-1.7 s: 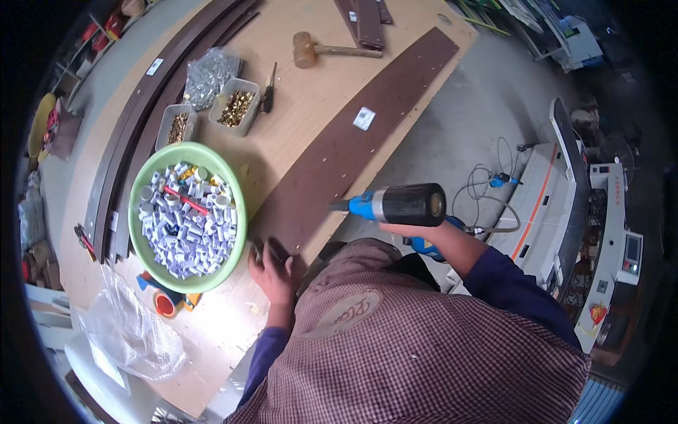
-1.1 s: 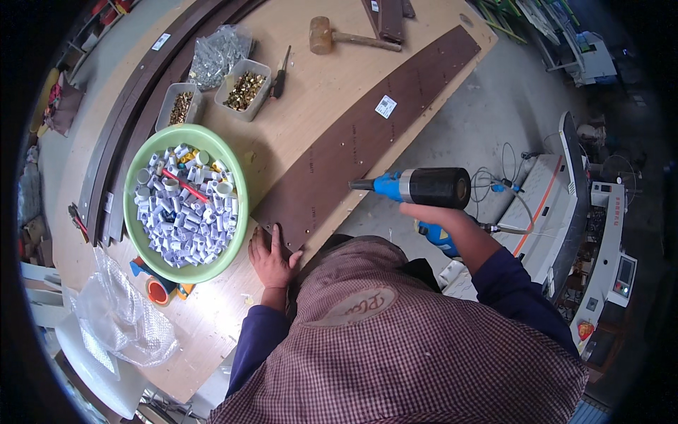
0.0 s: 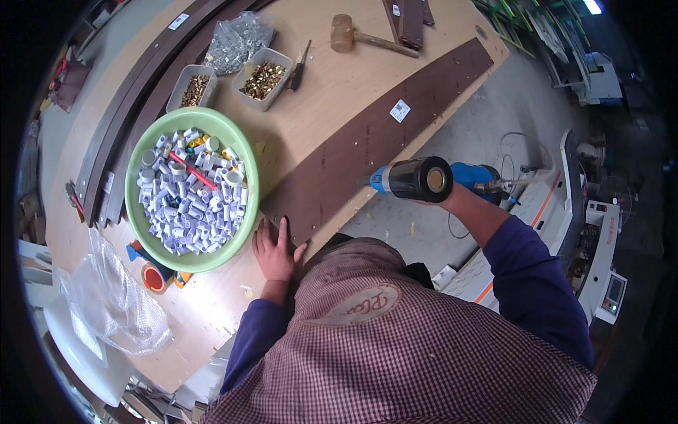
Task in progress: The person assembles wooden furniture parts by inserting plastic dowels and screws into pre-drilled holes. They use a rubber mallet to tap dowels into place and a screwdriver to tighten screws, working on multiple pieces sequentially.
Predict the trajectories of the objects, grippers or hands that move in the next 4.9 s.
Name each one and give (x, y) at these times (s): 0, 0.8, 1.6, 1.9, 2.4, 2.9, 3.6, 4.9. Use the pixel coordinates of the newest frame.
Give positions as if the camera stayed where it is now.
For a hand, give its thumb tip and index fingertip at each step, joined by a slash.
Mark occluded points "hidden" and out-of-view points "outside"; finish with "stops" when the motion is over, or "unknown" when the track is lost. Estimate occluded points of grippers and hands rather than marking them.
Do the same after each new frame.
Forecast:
blue pneumatic rivet gun: (415, 180) (375, 242) (354, 249) (349, 249) (327, 257) (326, 258) (319, 216) (341, 232)
right hand: (398, 192)/(389, 174) (370, 253)/(364, 230) (348, 248)/(337, 231) (359, 255)/(347, 231) (344, 264)/(328, 242) (330, 250)/(324, 236) (327, 227)/(321, 200) (325, 234)/(313, 221)

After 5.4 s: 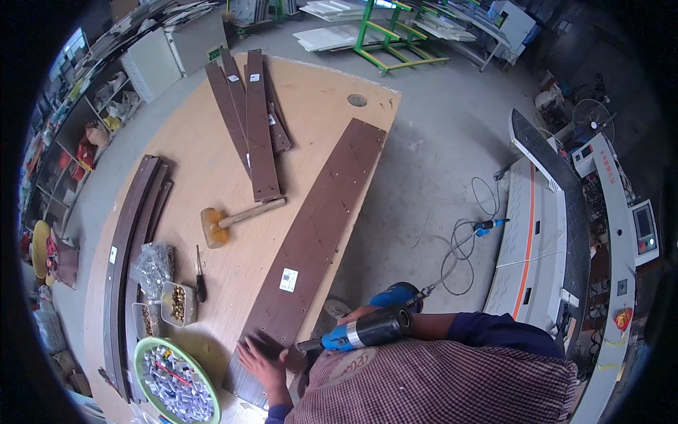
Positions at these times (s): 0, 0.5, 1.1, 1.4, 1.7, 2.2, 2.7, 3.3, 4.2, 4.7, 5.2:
blue pneumatic rivet gun: (362, 331) (376, 304) (387, 184) (407, 152) (377, 136) (361, 137) (355, 146) stops
wide brown wooden board: (301, 260) (311, 254) (327, 238) (288, 239) (203, 238) (167, 295) (155, 340) (172, 309) (152, 262) (134, 250) (134, 250)
left hand: (288, 352)/(245, 340) (292, 341)/(250, 321) (283, 315)/(271, 326) (250, 323)/(248, 335) (217, 338)/(232, 352) (231, 328)/(248, 321) (181, 335)/(188, 325) (172, 317)/(186, 309) (170, 234)/(175, 232) (266, 273)/(267, 270) (254, 270)/(258, 266)
right hand: (349, 333)/(338, 338) (390, 305)/(365, 293) (367, 196)/(359, 184) (383, 165)/(375, 157) (356, 134)/(353, 131) (347, 138)/(353, 136) (316, 209)/(311, 207) (246, 221)/(246, 227) (191, 151)/(189, 147) (175, 179)/(164, 185) (178, 169)/(160, 181)

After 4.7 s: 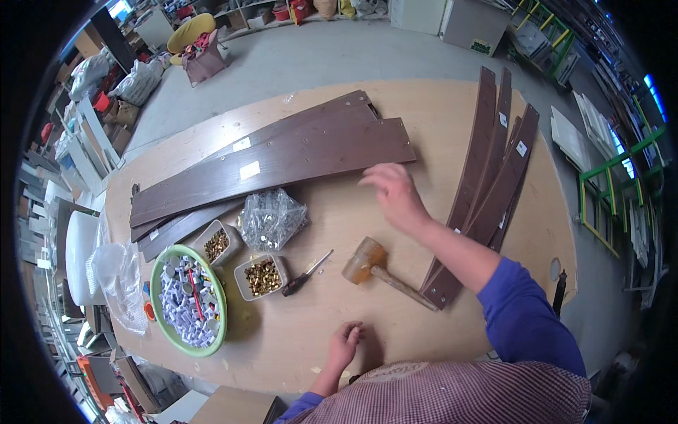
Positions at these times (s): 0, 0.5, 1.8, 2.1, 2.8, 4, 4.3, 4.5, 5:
narrow brown wooden slat: (495, 207) (495, 207) (493, 208) (464, 232) (372, 347) (298, 367) stops
left hand: (358, 329)/(360, 324) (352, 311)/(358, 308) (346, 303)/(350, 303) (387, 293)/(380, 294) (247, 393)/(243, 394) (367, 362)/(357, 345) (369, 372)/(366, 357) (363, 365)/(358, 356) (361, 369)/(358, 359)
right hand: (382, 191)/(366, 183) outside (454, 270)/(454, 269) (396, 329)/(393, 326) (422, 327)/(411, 324) (359, 310)/(362, 314) (360, 306)/(365, 310) (360, 305)/(367, 308) (363, 305)/(371, 308)

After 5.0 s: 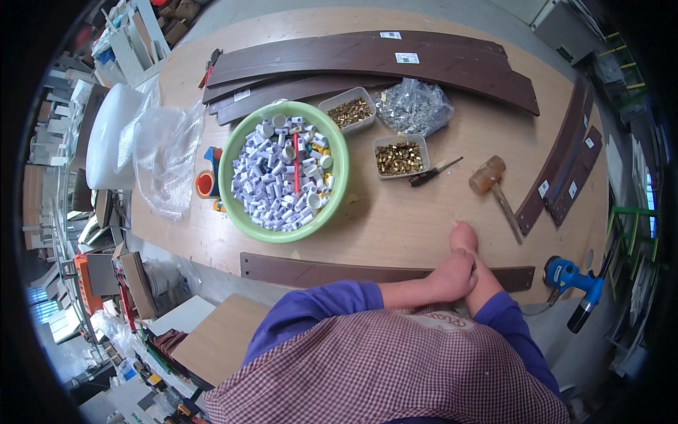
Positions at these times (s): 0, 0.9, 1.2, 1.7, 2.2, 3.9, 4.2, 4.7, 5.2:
narrow brown wooden slat: (376, 276) (376, 276) (376, 276) (376, 276) (376, 276) (376, 276) (376, 276) (411, 272) (408, 277)
yellow plastic dowel: hidden hidden hidden hidden hidden (431, 244) (503, 260) (544, 277) (533, 277)
yellow plastic dowel: hidden hidden hidden hidden hidden (367, 246) (386, 275) (387, 246) (388, 220)
teal plastic dowel: hidden hidden hidden hidden hidden (369, 239) (387, 269) (381, 212) (384, 213)
left hand: (474, 275)/(469, 266) (465, 269)/(467, 260) (458, 256)/(462, 241) (413, 241)/(425, 235) (307, 146)/(313, 135) (372, 214)/(381, 227) (385, 245)/(396, 255) (401, 246)/(408, 224) (417, 280)/(425, 263)
right hand: (454, 224)/(456, 229) (457, 223)/(460, 233) (456, 224)/(457, 232) (455, 224)/(459, 232) (455, 225)/(457, 234) (391, 233)/(388, 219) (477, 243)/(469, 241) (527, 268)/(529, 267) (522, 271)/(520, 270)

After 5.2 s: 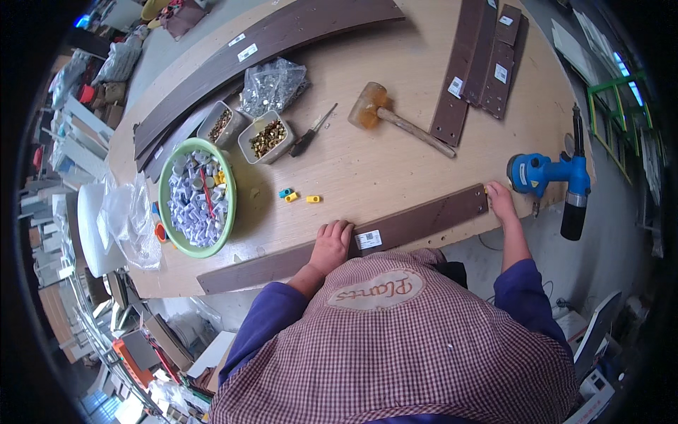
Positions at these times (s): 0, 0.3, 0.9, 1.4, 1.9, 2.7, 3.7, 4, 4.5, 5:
narrow brown wooden slat: (358, 242) (338, 250) (321, 250) (317, 251) (310, 246) (329, 239) (346, 242) (328, 246) (328, 250) (333, 251)
yellow plastic dowel: (487, 190) (474, 200) (459, 194) (442, 188) (442, 188) (442, 188) hidden hidden hidden hidden
yellow plastic dowel: (314, 198) (314, 198) (314, 198) (327, 192) (445, 206) (456, 209) hidden hidden hidden hidden
yellow plastic dowel: (291, 197) (291, 197) (291, 197) (291, 197) (291, 197) (291, 197) (240, 247) (215, 269) (222, 261) (230, 263)
left hand: (350, 242)/(351, 222) (331, 261)/(329, 231) (314, 264)/(310, 230) (322, 260)/(311, 226) (314, 259)/(308, 224) (337, 252)/(325, 218) (244, 246)/(238, 243) (209, 268)/(211, 269) (216, 256)/(221, 258) (224, 259)/(230, 259)
right hand: (487, 188)/(485, 189) (475, 198)/(473, 200) (430, 193)/(438, 181) (333, 196)/(329, 191) (444, 205)/(447, 204) (449, 211)/(458, 201) (394, 238)/(373, 214) (351, 254)/(321, 230) (359, 260)/(331, 234) (359, 254)/(339, 233)

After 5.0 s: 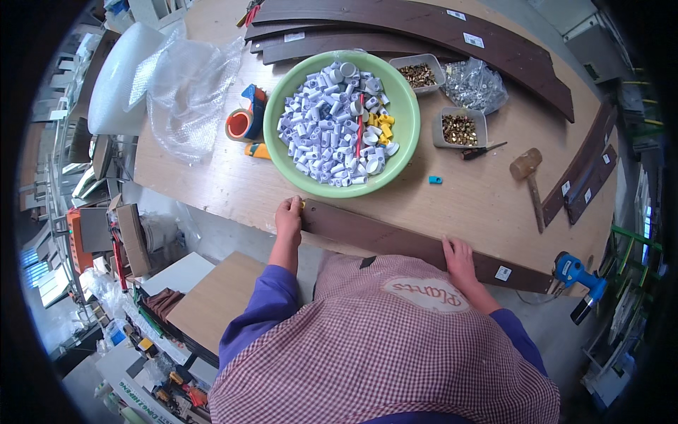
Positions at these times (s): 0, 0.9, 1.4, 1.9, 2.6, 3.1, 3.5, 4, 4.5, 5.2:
narrow brown wooden slat: (426, 249) (442, 249) (419, 246) stops
black-handled screwdriver: (481, 152) (481, 152) (481, 152) (481, 152) (481, 152) (481, 152) (481, 152) (477, 153) (505, 237) (515, 252)
yellow plastic dowel: (302, 205) (324, 212) (293, 204) (270, 180) hidden hidden hidden hidden hidden hidden
left hand: (297, 197)/(301, 200) (319, 204)/(320, 209) (299, 198)/(295, 204) (264, 177)/(255, 174) (304, 182)/(299, 167) (330, 160)/(330, 144) (392, 151)/(405, 156) (394, 202)/(399, 193) (409, 211)/(410, 220) (464, 237)/(461, 240)
right hand: (447, 263)/(445, 239) (446, 264)/(454, 238) (425, 245)/(423, 231) (421, 203)/(432, 188) (478, 97)/(474, 92) (463, 93)/(464, 89) (448, 126)/(454, 119) (446, 160)/(459, 153) (497, 241)/(497, 248) (507, 256)/(510, 258)

